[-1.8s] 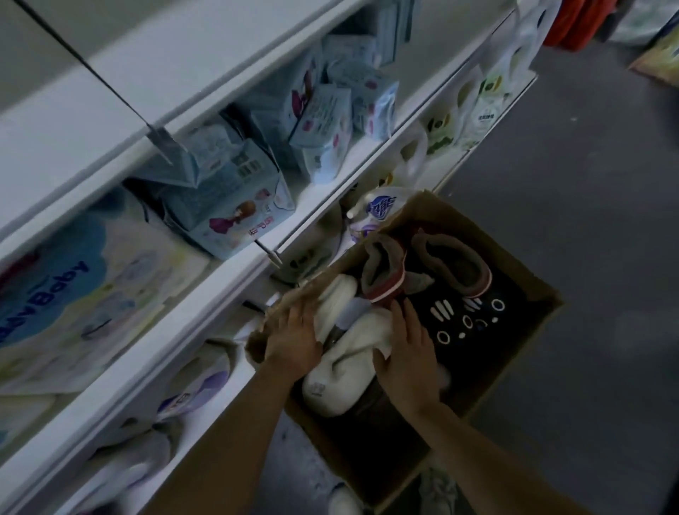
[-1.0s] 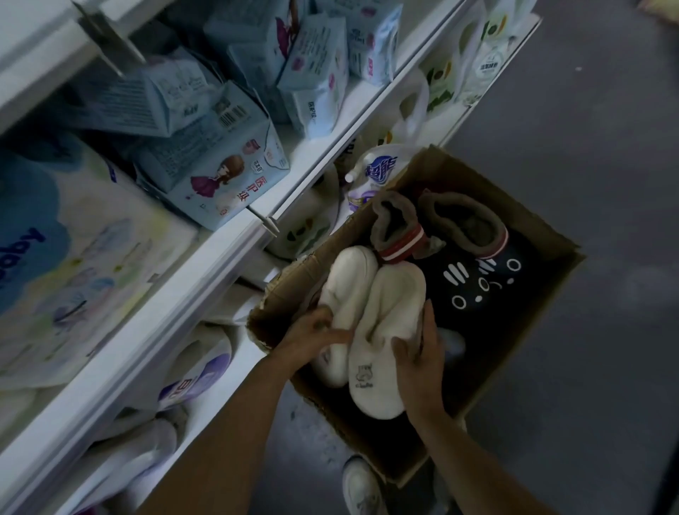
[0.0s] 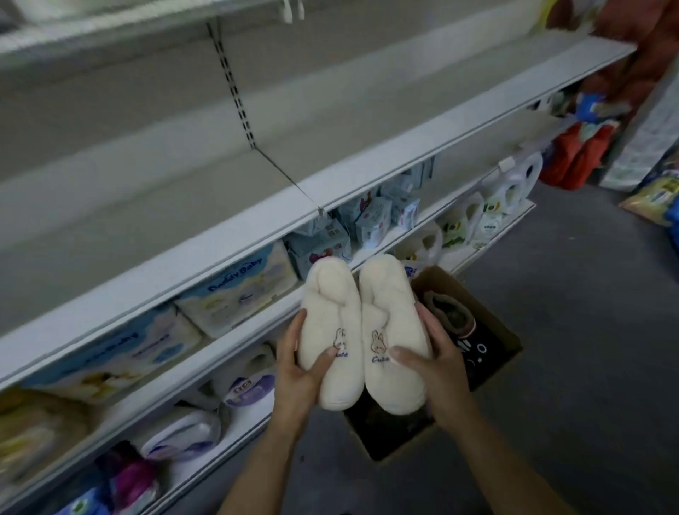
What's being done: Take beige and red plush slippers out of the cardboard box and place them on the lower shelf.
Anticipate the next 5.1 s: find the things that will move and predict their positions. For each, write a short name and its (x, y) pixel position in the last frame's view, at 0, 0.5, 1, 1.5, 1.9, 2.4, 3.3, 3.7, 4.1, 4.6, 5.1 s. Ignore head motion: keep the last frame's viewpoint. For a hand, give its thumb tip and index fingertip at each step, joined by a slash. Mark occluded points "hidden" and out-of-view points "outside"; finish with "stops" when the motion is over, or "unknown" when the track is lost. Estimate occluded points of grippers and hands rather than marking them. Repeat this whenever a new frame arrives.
pair of beige plush bunny slippers: (363, 332) (224, 276) (82, 307) (72, 299) (66, 291) (53, 297) (31, 301) outside stops
pair of red plush slippers: (448, 315) (448, 315) (448, 315) (448, 315) (448, 315) (448, 315) (448, 315) (448, 315) (448, 315) (448, 315) (424, 305)
left hand: (336, 344)/(304, 310) (134, 334)/(61, 287) outside outside outside outside outside outside (237, 217)/(183, 124) (385, 247)/(376, 205) (380, 289)/(386, 260)
right hand: (391, 353)/(409, 306) (241, 304)/(260, 230) (32, 306)/(53, 250) (32, 281)/(51, 251) outside/(31, 267) outside/(16, 274) outside/(27, 242) (38, 248)/(81, 184) (325, 186)/(355, 116) (433, 251)/(455, 223) (389, 306)/(411, 298)

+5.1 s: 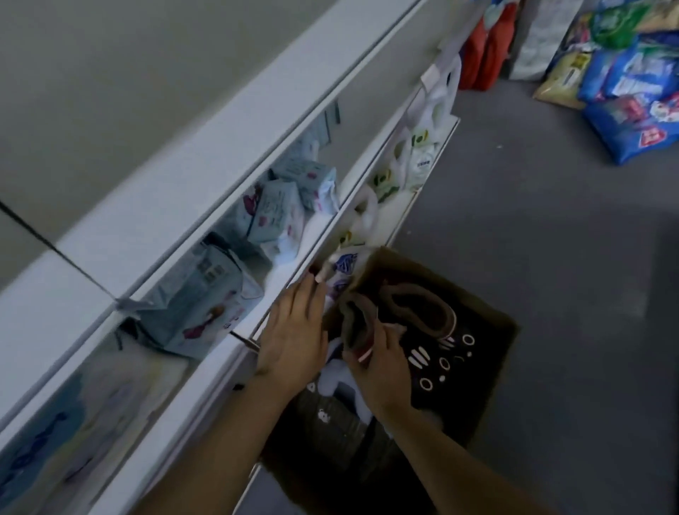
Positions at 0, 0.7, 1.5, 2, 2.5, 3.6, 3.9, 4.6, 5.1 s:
pair of red plush slippers: (388, 317) (418, 334) (406, 332) (408, 334) (396, 339) hidden outside outside outside
left hand: (322, 333)/(317, 286) (402, 292)/(417, 274) (417, 290)/(393, 292) (399, 342)/(376, 290) (387, 379)/(331, 306) unknown
right hand: (343, 349)/(370, 319) (469, 348)/(462, 320) (454, 315)/(461, 313) (430, 356)/(455, 326) (458, 366)/(460, 307) unknown

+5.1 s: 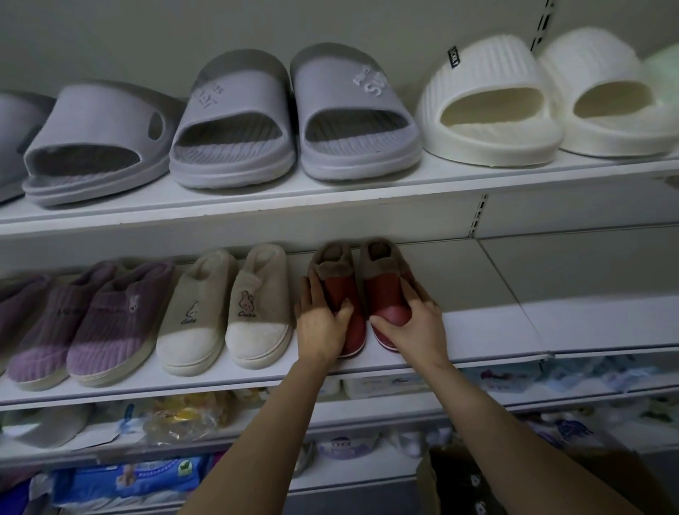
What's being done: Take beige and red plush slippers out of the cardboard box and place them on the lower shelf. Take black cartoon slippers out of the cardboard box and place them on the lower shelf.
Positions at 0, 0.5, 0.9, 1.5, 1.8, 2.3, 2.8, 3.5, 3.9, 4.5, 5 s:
pair of black cartoon slippers: (475, 494) (475, 494) (475, 494) (475, 494) (475, 494) (475, 494) outside outside outside outside (599, 327)
left hand: (350, 297)/(313, 276) (355, 307)/(314, 276) (406, 313)/(367, 265) (608, 453)/(584, 378) (555, 498)/(542, 436) outside/(562, 514) outside outside outside outside/(669, 426) (615, 345)/(520, 294)
right hand: (369, 316)/(397, 279) (370, 311)/(399, 277) (473, 310)/(507, 273) outside outside outside outside outside outside outside (648, 353)/(652, 283)

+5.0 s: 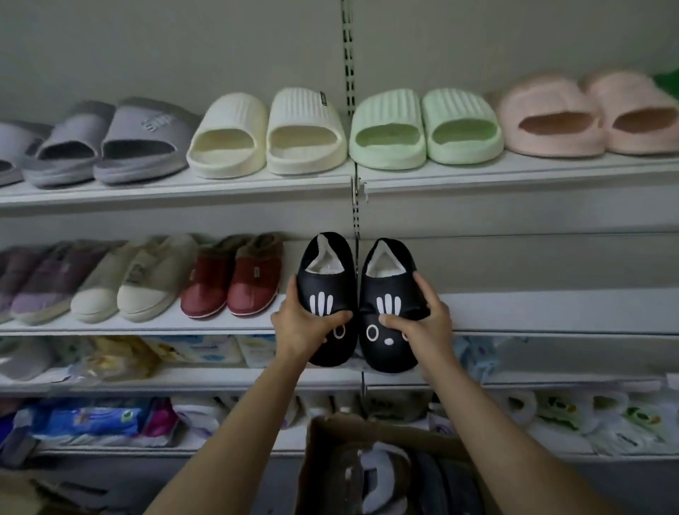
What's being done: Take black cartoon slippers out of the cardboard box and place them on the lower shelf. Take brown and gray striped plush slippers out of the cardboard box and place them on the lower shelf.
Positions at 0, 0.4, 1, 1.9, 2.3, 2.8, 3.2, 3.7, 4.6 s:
pair of black cartoon slippers: (359, 303) (336, 278) (336, 273) (336, 276) (338, 272) (333, 276) stops
pair of brown striped plush slippers: (366, 481) (366, 481) (366, 481) (366, 481) (366, 481) (366, 481) (366, 481) (364, 511) (390, 512)
left hand: (353, 314)/(307, 275) (327, 274)/(291, 257) (325, 276)/(289, 262) (327, 279)/(288, 259) (337, 285)/(301, 248) (403, 400)/(373, 331) (361, 489)/(355, 426) outside/(357, 450) (373, 512)/(349, 459)
right hand: (377, 322)/(409, 273) (349, 282)/(372, 248) (338, 289)/(368, 252) (338, 287)/(370, 251) (360, 284)/(391, 251) (435, 389)/(470, 340) outside/(442, 469) outside (423, 510)/(451, 513)

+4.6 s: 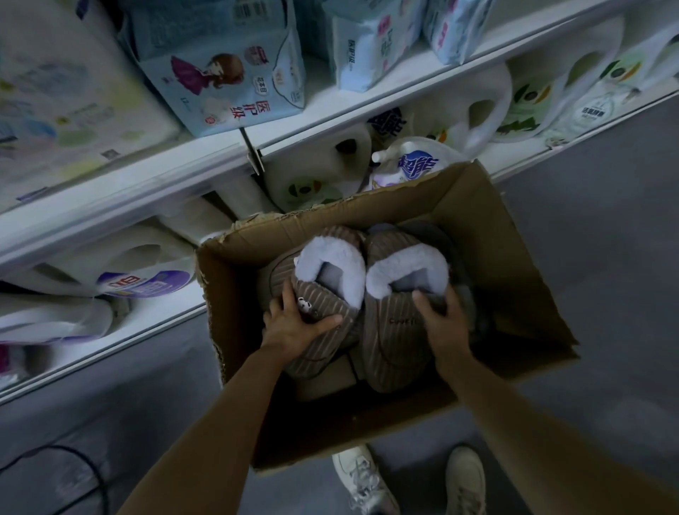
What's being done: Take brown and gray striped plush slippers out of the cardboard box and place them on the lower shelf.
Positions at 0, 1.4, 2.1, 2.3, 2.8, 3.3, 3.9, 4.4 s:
pair of brown striped plush slippers: (363, 308) (629, 85) outside outside outside outside outside outside

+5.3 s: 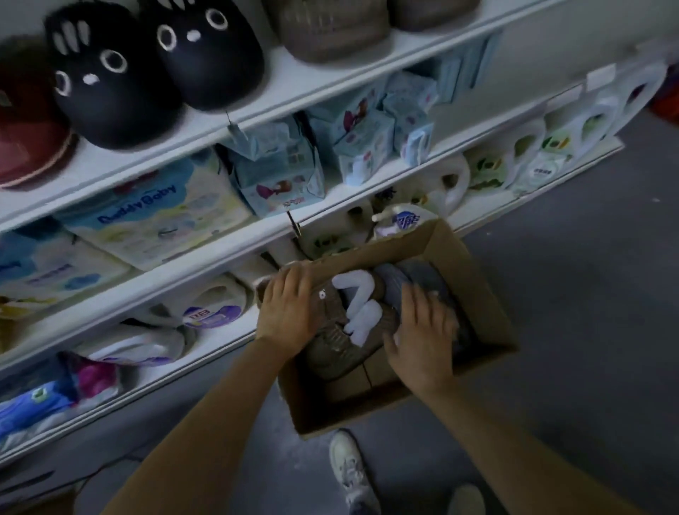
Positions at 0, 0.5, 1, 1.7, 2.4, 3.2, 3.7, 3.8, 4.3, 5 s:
pair of brown striped plush slippers: (345, 322) (353, 327) (353, 346) (354, 339) (585, 168) outside outside outside outside outside
left hand: (317, 315)/(304, 270) (327, 315)/(315, 281) (321, 329)/(322, 297) (340, 314)/(319, 298) (628, 150)/(517, 40) outside outside outside outside outside
right hand: (384, 337)/(407, 290) (340, 359)/(366, 349) (344, 357)/(363, 367) (392, 340)/(410, 323) outside outside outside outside outside outside

